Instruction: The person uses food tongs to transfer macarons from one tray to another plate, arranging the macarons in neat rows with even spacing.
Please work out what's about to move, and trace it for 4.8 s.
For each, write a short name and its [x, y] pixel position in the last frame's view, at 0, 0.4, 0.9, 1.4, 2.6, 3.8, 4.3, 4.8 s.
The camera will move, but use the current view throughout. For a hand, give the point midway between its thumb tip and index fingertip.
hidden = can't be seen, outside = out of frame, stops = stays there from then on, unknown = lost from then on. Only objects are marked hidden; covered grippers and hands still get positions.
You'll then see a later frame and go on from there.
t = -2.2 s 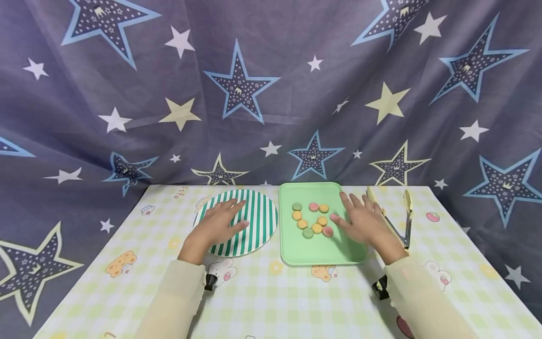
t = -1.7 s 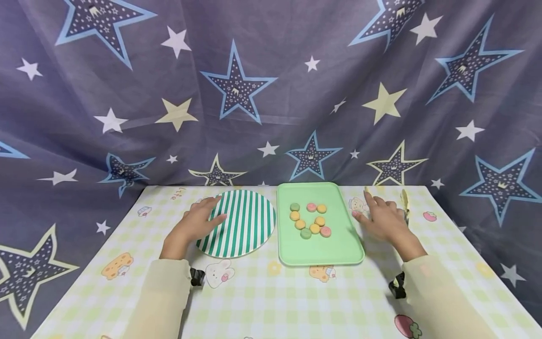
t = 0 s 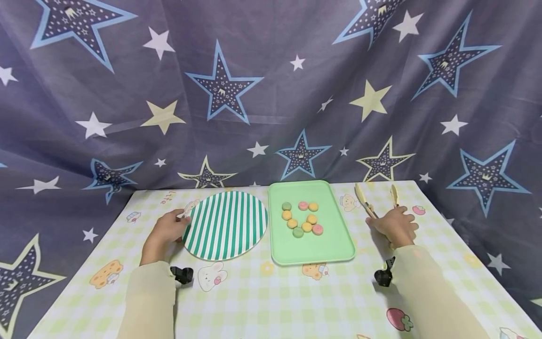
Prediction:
yellow-tipped metal tongs: [381, 207] [381, 207] [380, 207] [381, 206] [366, 200] [344, 212] stops
left hand: [181, 212] [179, 219] [180, 224] stops
right hand: [379, 214] [377, 216] [374, 219] [377, 218] [366, 203] [348, 214] [345, 214] [344, 215]

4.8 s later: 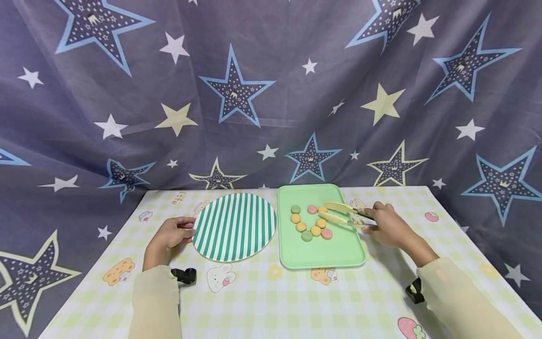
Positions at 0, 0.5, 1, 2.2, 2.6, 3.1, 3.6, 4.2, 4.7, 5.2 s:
yellow-tipped metal tongs: [351, 216] [351, 216] [350, 212] [302, 202] [293, 207] [287, 212] [286, 213] [300, 209] [316, 206] [332, 205]
yellow macaron: [323, 209] [323, 209] [322, 206] [276, 198] [266, 205] [261, 211] stops
right hand: [354, 219] [354, 219] [354, 216] [307, 205] [298, 208] [292, 212] [290, 213] [303, 211] [320, 208] [337, 208]

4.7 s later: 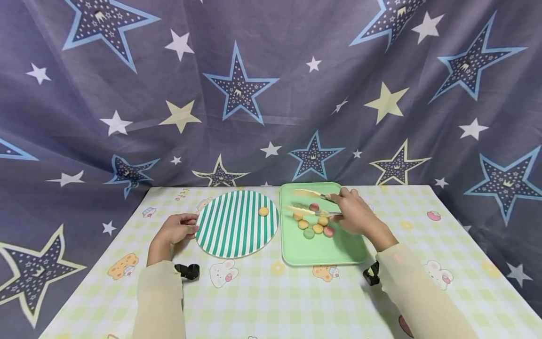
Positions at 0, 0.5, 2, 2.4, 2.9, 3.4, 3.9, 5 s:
yellow-tipped metal tongs: [318, 204] [334, 203] [340, 209] [341, 209] [335, 204] [314, 201] [294, 201] [279, 208]
pink macaron: [314, 207] [314, 207] [315, 205] [316, 204] [311, 199] [290, 198] [270, 200] [255, 208]
right hand: [322, 206] [339, 206] [343, 211] [344, 211] [340, 206] [318, 202] [299, 202] [282, 207]

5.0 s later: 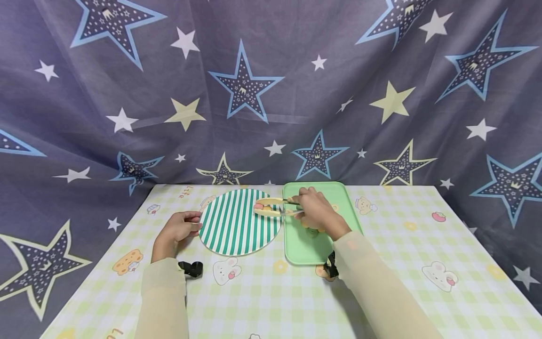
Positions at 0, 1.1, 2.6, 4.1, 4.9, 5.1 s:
yellow-tipped metal tongs: [282, 207] [284, 205] [322, 199] [328, 207] [324, 210] [324, 210]
right hand: [285, 206] [290, 206] [325, 200] [333, 208] [327, 210] [326, 210]

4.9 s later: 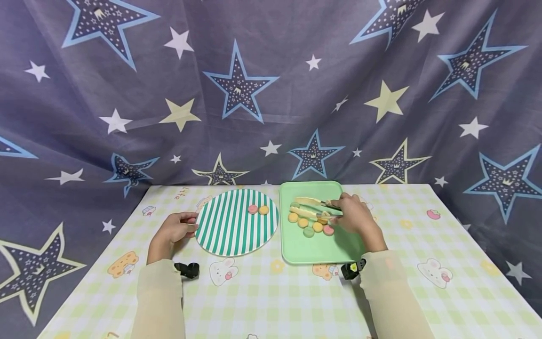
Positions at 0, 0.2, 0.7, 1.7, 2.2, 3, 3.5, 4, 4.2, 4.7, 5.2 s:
yellow-tipped metal tongs: [320, 209] [320, 209] [319, 207] [288, 204] [270, 205] [264, 207] [264, 207] [275, 201] [285, 201] [307, 204] [327, 208]
green macaron: [295, 204] [295, 204] [293, 202] [265, 201] [247, 204] [242, 207] stops
right hand: [323, 210] [323, 210] [321, 209] [292, 204] [274, 205] [267, 208] [268, 206] [279, 201] [290, 201] [311, 205] [331, 210]

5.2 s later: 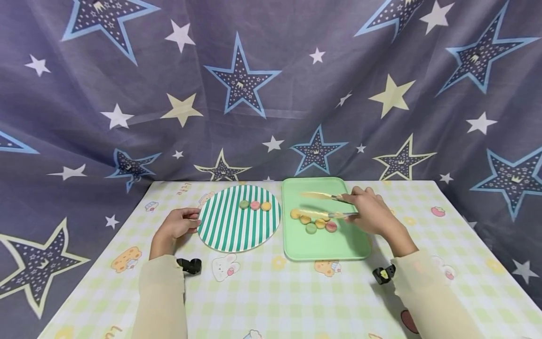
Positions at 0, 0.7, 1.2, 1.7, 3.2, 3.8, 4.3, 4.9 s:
yellow-tipped metal tongs: [330, 205] [354, 210] [361, 213] [354, 214] [351, 209] [328, 205] [307, 205] [294, 208]
yellow macaron: [324, 218] [324, 218] [324, 218] [323, 213] [321, 208] [298, 204] [278, 206] [266, 211]
right hand: [334, 207] [359, 213] [366, 213] [361, 215] [356, 211] [333, 205] [313, 205] [299, 208]

